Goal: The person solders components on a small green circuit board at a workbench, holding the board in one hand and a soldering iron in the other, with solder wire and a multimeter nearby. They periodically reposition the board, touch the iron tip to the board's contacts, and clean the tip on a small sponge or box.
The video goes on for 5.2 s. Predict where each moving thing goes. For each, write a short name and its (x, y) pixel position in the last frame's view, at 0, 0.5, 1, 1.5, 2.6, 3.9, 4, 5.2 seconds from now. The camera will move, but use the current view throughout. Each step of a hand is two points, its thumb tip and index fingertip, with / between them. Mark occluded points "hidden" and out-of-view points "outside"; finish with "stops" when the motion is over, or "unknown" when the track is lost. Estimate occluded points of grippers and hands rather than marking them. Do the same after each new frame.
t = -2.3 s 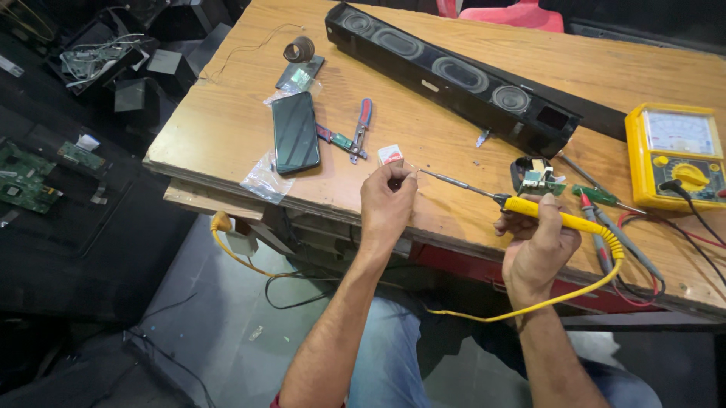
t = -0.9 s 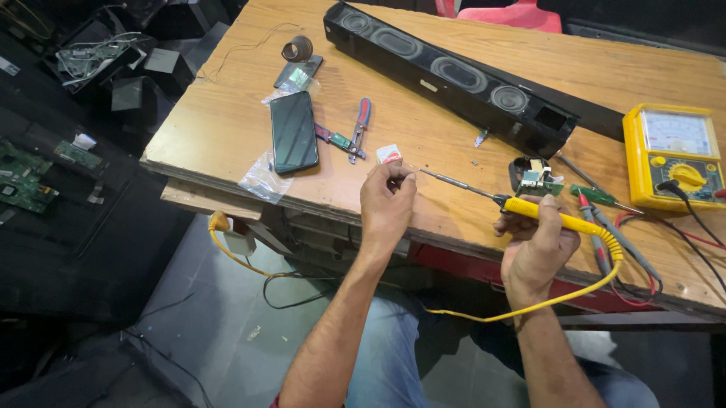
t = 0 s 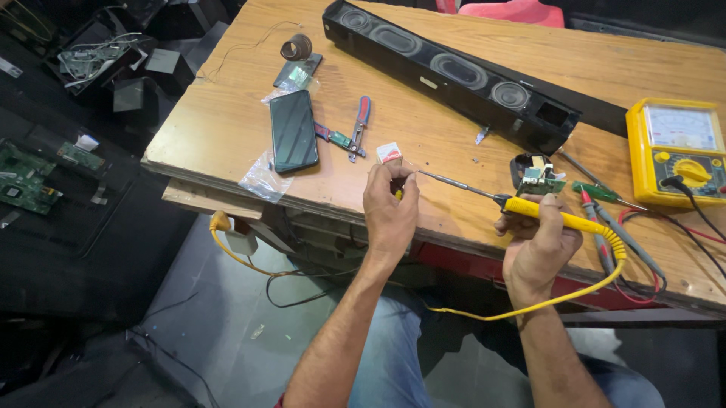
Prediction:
yellow soldering iron: (522, 206) (521, 207) (522, 208) (539, 211) (620, 190) (597, 163) (597, 164) (598, 169)
small yellow solder wire reel: (398, 193) (399, 194) (399, 193) (397, 192) (455, 222) (492, 216) (493, 216) (498, 212)
left hand: (413, 177)/(407, 175) (413, 176)/(407, 174) (413, 177)/(408, 175) (411, 175)/(409, 172) (472, 199)/(469, 199) (506, 182)/(508, 179) (507, 181)/(509, 178) (511, 178)/(512, 177)
right hand: (552, 198)/(529, 198) (550, 198)/(528, 197) (550, 199)/(527, 197) (569, 207)/(549, 204) (592, 207)/(604, 193) (567, 182)/(579, 164) (565, 184)/(580, 164) (562, 190)/(581, 169)

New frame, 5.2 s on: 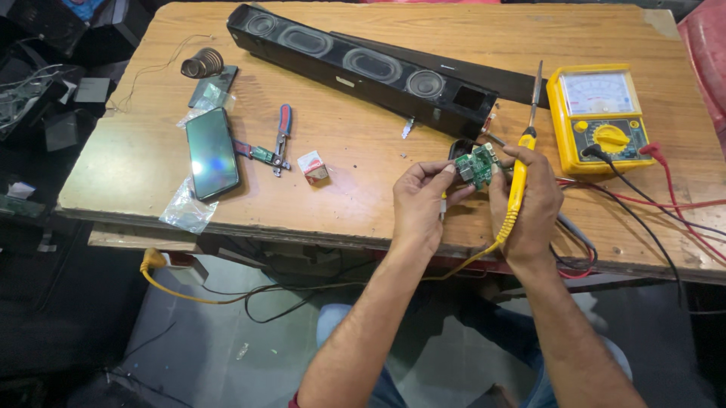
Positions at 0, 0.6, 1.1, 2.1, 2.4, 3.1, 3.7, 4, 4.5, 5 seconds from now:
yellow soldering iron: (525, 147) (527, 148) (528, 148) (545, 272) (531, 272) (561, 270) (633, 340) (562, 318) (517, 274) (514, 266)
right hand: (496, 172)/(509, 149) (498, 175)/(511, 151) (499, 174)/(511, 150) (539, 283)/(562, 262) (525, 280)/(545, 261) (566, 281)/(576, 271) (623, 344)/(641, 340) (560, 324)/(577, 317) (513, 280)/(529, 263) (509, 272)/(525, 254)

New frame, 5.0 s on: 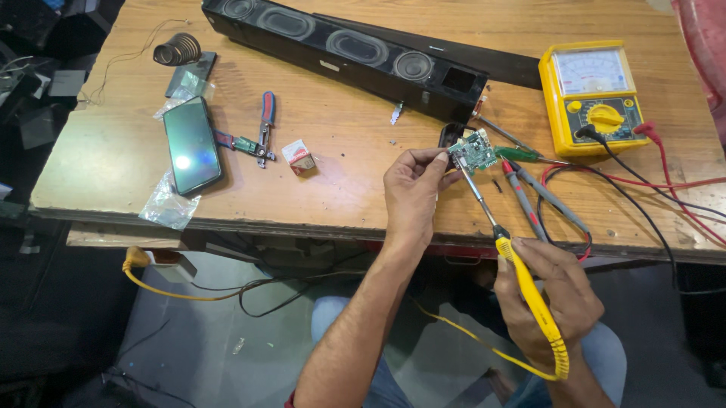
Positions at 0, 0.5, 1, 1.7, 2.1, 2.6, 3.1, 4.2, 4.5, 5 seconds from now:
yellow soldering iron: (508, 252) (507, 252) (500, 253) (506, 255) (504, 253) (504, 252) (506, 254) (534, 259) (533, 261) (425, 242)
right hand: (503, 258)/(519, 239) (501, 259)/(518, 238) (495, 263)/(508, 244) (501, 265)/(516, 244) (497, 261)/(512, 242) (499, 260)/(513, 240) (501, 263)/(516, 244) (531, 267)/(547, 249) (530, 267)/(547, 250) (429, 252)/(435, 232)

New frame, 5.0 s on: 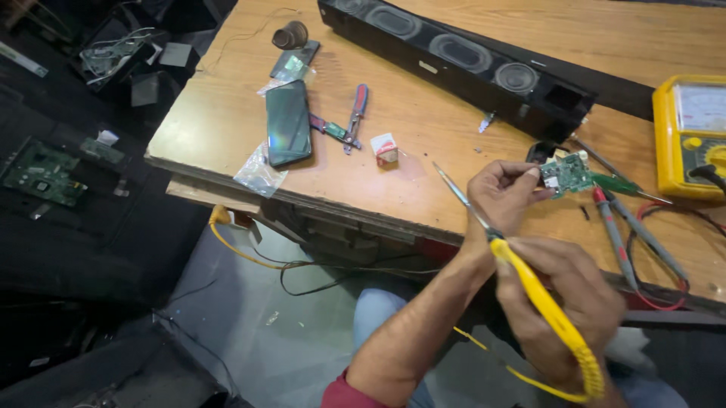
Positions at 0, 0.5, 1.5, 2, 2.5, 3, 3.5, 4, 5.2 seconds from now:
yellow soldering iron: (505, 253) (467, 233) (486, 247) (608, 307) (587, 288) (588, 287) (581, 285) (576, 287) (621, 295)
right hand: (506, 263)/(519, 244) (466, 241)/(476, 222) (490, 259)/(503, 240) (608, 314)/(628, 307) (584, 296)/(604, 282) (582, 294)/(603, 278) (575, 294)/(595, 278) (572, 295)/(591, 281) (617, 300)/(637, 292)

